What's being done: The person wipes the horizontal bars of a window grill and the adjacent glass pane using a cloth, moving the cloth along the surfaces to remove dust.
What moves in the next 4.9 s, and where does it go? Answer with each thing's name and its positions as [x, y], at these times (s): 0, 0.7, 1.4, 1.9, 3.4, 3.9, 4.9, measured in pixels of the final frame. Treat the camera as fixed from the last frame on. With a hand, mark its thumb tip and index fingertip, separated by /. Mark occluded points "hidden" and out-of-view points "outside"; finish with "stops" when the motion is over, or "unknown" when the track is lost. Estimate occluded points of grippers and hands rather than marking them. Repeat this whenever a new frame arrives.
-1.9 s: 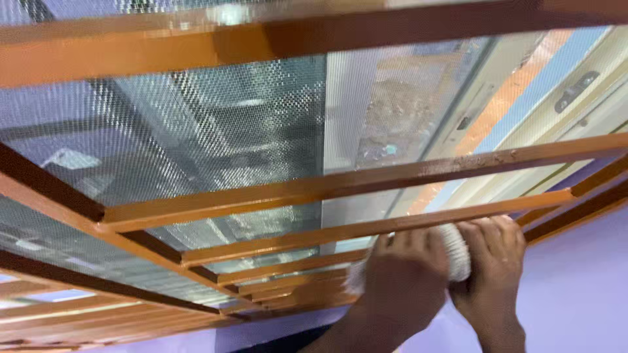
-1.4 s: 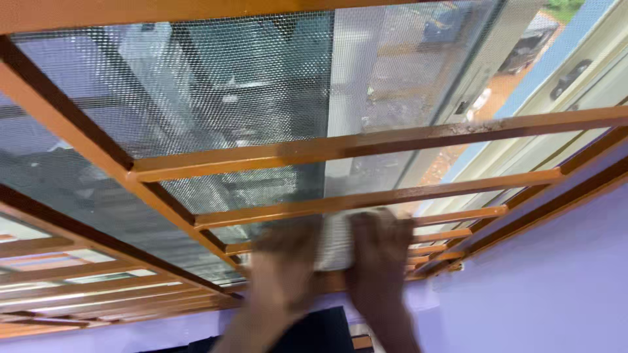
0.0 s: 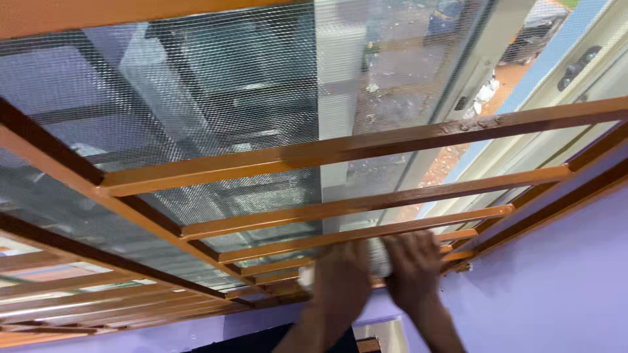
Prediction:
white cleaning cloth: [375, 258] [394, 253] [308, 272] [423, 255] [330, 276] [406, 268] [303, 280]
left hand: [362, 262]/[359, 244] [373, 269]/[376, 248] [297, 290]/[297, 254] [410, 262]/[407, 251] [319, 277]/[318, 253] [389, 272]/[388, 262] [296, 301]/[289, 258]
right hand: [389, 259]/[385, 234] [402, 249]/[401, 219] [322, 274]/[317, 242] [418, 253]/[425, 225] [344, 272]/[338, 250] [406, 265]/[408, 242] [316, 281]/[314, 256]

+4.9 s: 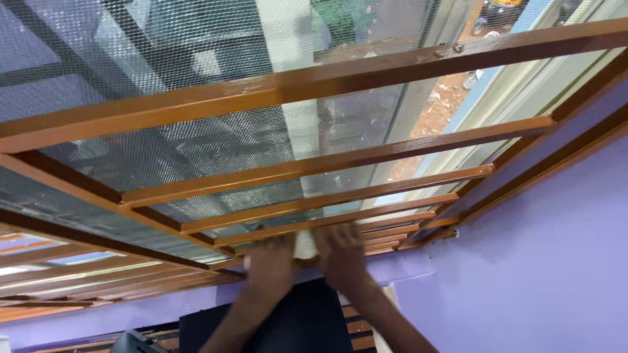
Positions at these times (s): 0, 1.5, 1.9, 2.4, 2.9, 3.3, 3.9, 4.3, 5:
white cleaning cloth: [305, 245] [303, 277] [303, 276] [292, 261] [355, 242] [400, 237] [301, 255] [304, 253] [395, 239]
left hand: [298, 265]/[291, 225] [289, 296]/[299, 255] [293, 287]/[303, 261] [283, 272]/[284, 251] [348, 250]/[345, 235] [390, 245]/[388, 242] [299, 264]/[297, 242] [301, 262]/[299, 240] [383, 246]/[382, 240]
right hand: [318, 245]/[316, 222] [306, 269]/[304, 245] [302, 262]/[300, 241] [303, 264]/[299, 244] [372, 240]/[366, 228] [402, 229]/[403, 217] [315, 253]/[317, 238] [313, 263]/[314, 237] [400, 233]/[402, 219]

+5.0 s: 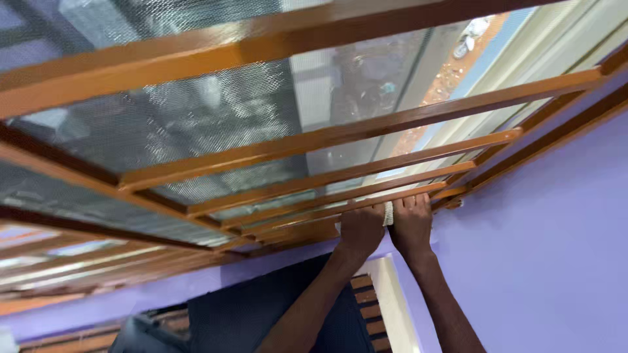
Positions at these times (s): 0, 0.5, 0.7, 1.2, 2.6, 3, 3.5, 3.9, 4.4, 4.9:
white cleaning cloth: [388, 214] [288, 231] [290, 243] [297, 233] [299, 235] [303, 235] [381, 214] [347, 221] [291, 228] [300, 243]
left hand: [376, 221]/[375, 215] [281, 241]/[279, 220] [274, 257]/[280, 226] [286, 239]/[287, 225] [294, 240]/[300, 216] [297, 240]/[297, 220] [376, 212]/[375, 202] [338, 225]/[337, 219] [290, 233]/[292, 210] [291, 261]/[292, 236]
right hand: [393, 209]/[395, 195] [292, 228]/[294, 207] [307, 248]/[294, 231] [305, 236]/[304, 222] [310, 232]/[308, 224] [313, 238]/[312, 233] [386, 209]/[385, 204] [360, 220]/[359, 220] [305, 234]/[303, 224] [317, 254]/[308, 239]

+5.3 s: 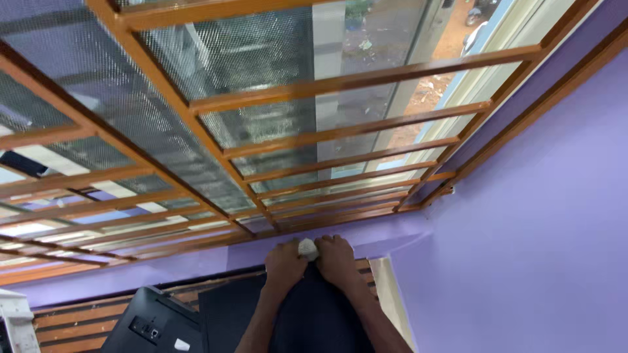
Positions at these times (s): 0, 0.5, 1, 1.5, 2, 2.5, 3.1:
white cleaning cloth: [307, 249] [313, 233] [313, 222] [367, 207] [341, 218] [315, 225] [371, 203]
left hand: [303, 254]/[299, 246] [299, 240]/[306, 221] [305, 221]/[304, 214] [359, 205]/[358, 196] [331, 219]/[332, 208] [302, 228]/[308, 217] [364, 208]/[366, 198]
right hand: [322, 253]/[317, 246] [326, 236]/[317, 224] [326, 219]/[320, 214] [376, 204]/[371, 200] [351, 208]/[347, 202] [329, 220]/[323, 215] [381, 200]/[379, 198]

